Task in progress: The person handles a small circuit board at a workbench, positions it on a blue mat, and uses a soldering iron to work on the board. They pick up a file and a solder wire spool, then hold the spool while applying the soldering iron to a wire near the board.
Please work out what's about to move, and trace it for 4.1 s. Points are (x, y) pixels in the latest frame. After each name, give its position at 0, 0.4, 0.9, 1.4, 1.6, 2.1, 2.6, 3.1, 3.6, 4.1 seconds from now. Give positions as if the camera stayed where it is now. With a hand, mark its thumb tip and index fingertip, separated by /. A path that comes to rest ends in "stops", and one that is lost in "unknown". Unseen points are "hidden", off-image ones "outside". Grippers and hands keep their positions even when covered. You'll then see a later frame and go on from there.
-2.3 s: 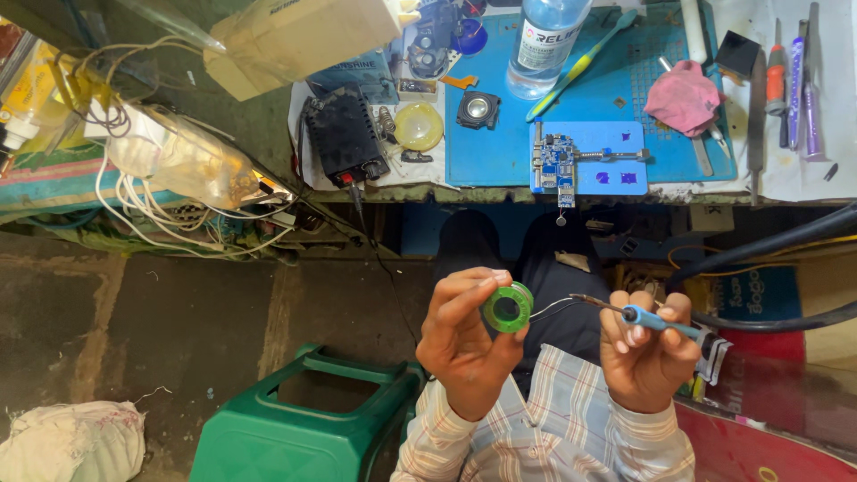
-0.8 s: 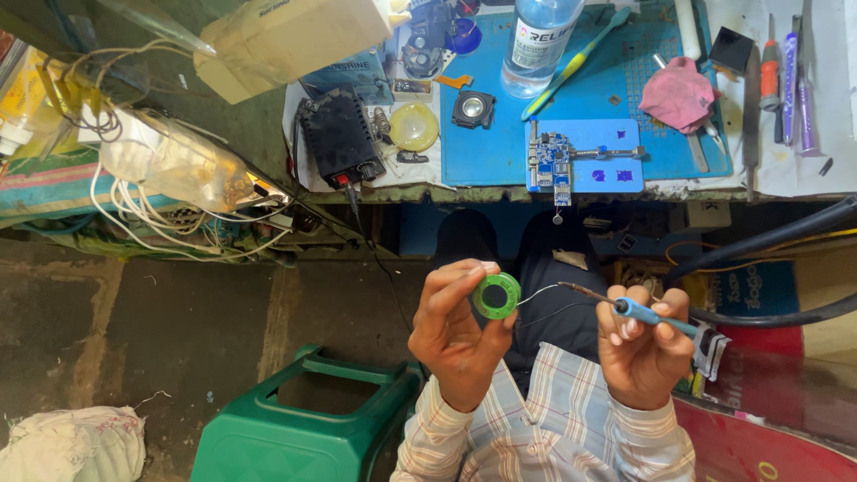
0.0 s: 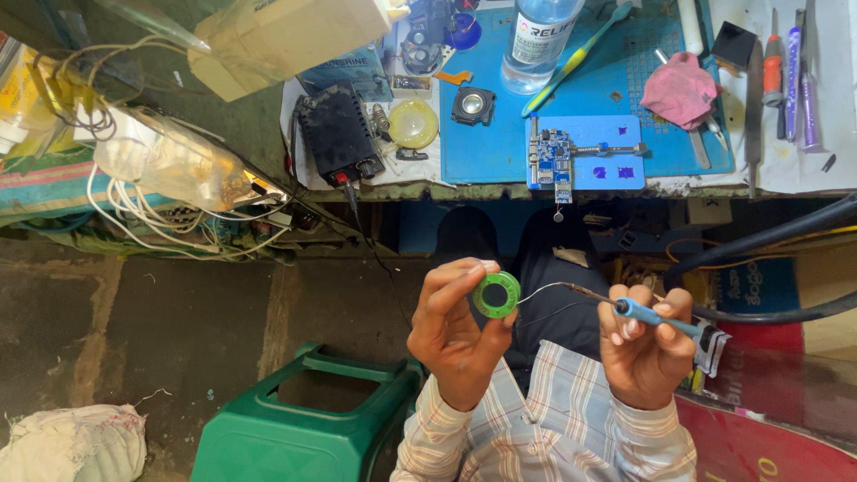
right hand: (666, 330)/(664, 323) (668, 331)/(663, 323) (666, 330)/(663, 323) (668, 329)/(664, 322) (666, 330)/(664, 323) (665, 331)/(664, 325) (664, 338)/(664, 327) (662, 339)/(661, 330) (672, 338)/(672, 330) (659, 350)/(658, 340)

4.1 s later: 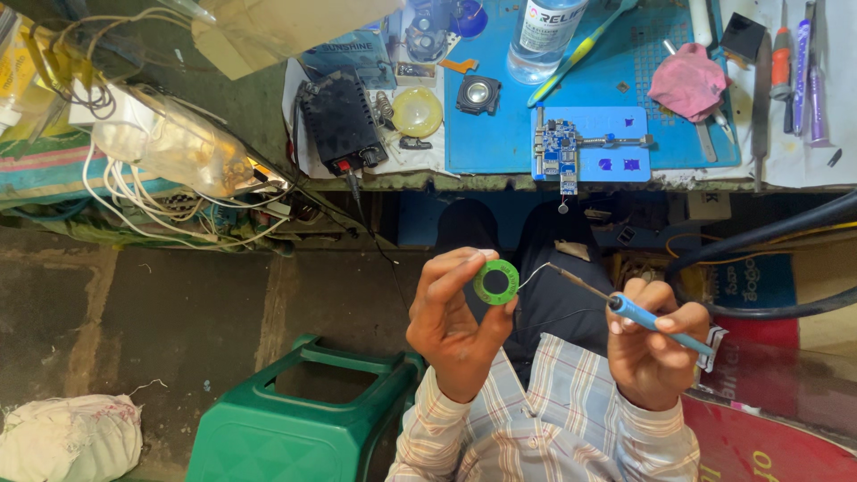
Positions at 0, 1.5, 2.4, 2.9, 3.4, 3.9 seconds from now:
right hand: (660, 343)/(659, 334) (666, 332)/(660, 320) stops

